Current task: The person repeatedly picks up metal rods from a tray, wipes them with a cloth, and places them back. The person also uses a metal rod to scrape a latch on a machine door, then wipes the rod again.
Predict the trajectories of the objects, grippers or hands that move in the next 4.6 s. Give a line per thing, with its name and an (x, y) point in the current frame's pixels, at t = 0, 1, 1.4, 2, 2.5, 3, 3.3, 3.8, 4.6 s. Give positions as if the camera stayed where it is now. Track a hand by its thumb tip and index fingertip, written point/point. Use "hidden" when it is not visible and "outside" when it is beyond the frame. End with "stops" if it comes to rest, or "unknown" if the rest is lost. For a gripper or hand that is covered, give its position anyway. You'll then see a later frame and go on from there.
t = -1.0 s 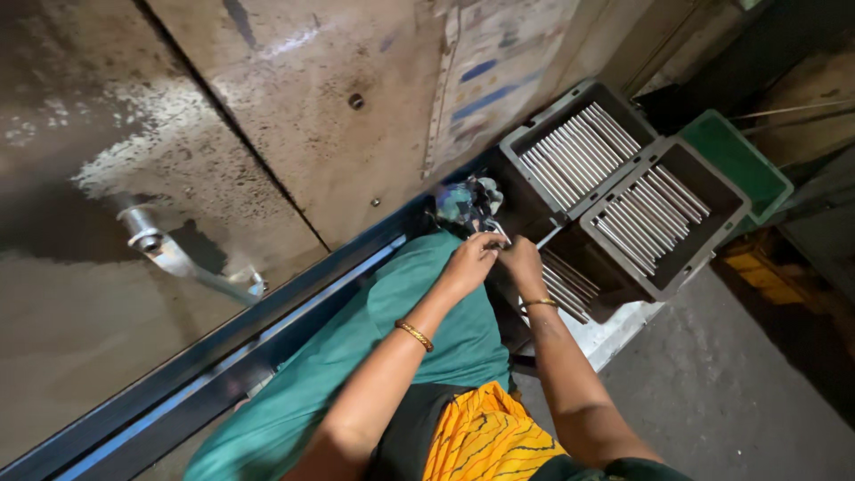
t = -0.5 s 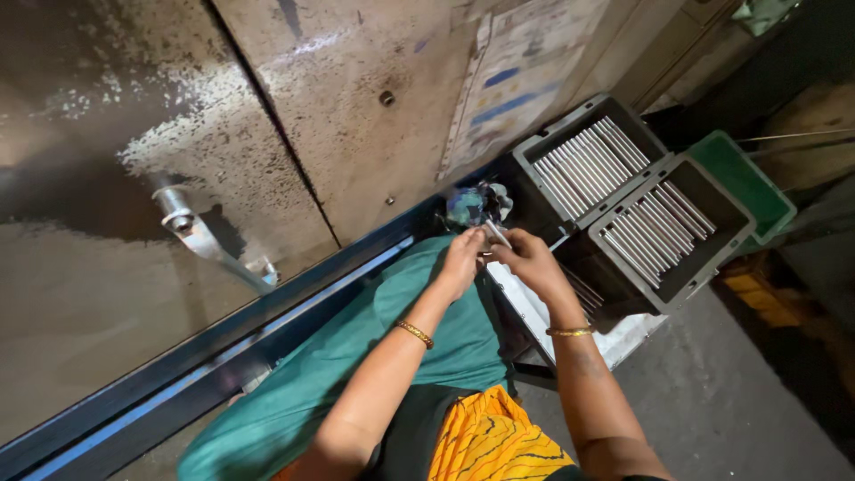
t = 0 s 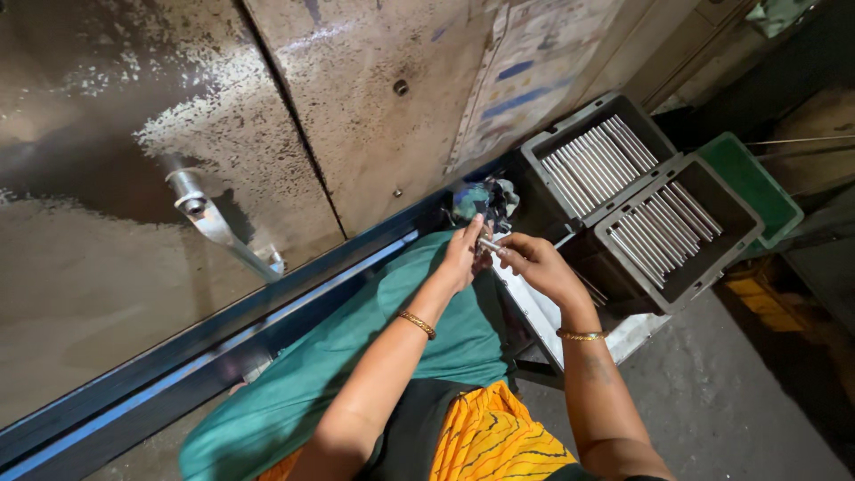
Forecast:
shiny steel rod: (494, 249) (501, 253) (536, 228) (586, 188) (607, 144) (609, 163) (610, 161) hidden hidden
small metal gauge: (481, 246) (487, 246) (514, 244) hidden hidden hidden hidden hidden hidden
crumpled blue-green patterned cloth: (481, 202) (481, 202) (481, 202) (481, 202) (481, 202) (481, 202) (481, 202) (479, 208) (536, 212)
left hand: (477, 215)/(486, 237) (485, 215)/(494, 233) (503, 243)/(505, 236) (542, 230)/(536, 197) (580, 235)/(584, 184) (576, 235)/(579, 186) (554, 235)/(566, 195) (501, 222)/(501, 217) (536, 235)/(525, 181)
right hand: (502, 254)/(495, 252) (509, 251)/(503, 265) (539, 230)/(529, 238) (592, 203)/(587, 193) (617, 158)/(610, 145) (610, 167)/(608, 152) (609, 170)/(611, 148) (581, 181)/(598, 159) (539, 188)/(522, 185)

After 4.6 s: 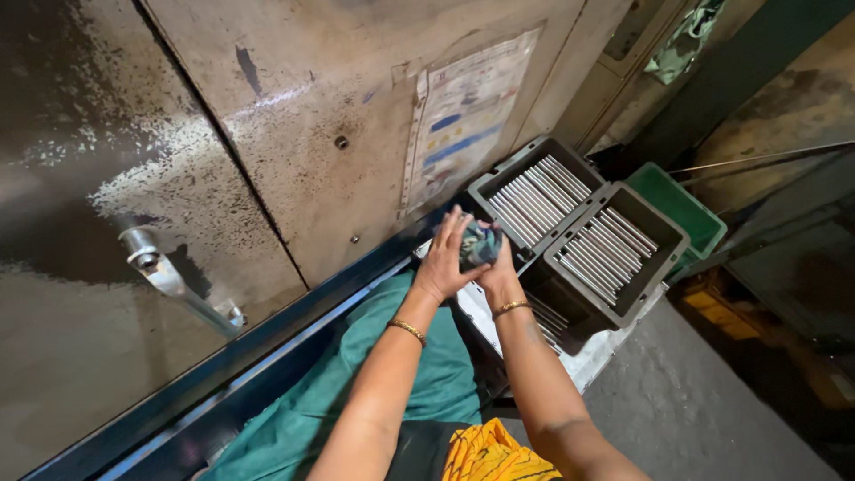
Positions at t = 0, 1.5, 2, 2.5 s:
crumpled blue-green patterned cloth: (480, 244) (451, 248) stops
shiny steel rod: hidden hidden (519, 273) (465, 243)
left hand: (484, 266)/(466, 218) (491, 314)/(504, 294) (502, 293)/(494, 276) (444, 276)/(437, 273)
right hand: (488, 224)/(471, 222) (509, 301)/(506, 292) (531, 254)/(530, 246) (495, 220)/(494, 201)

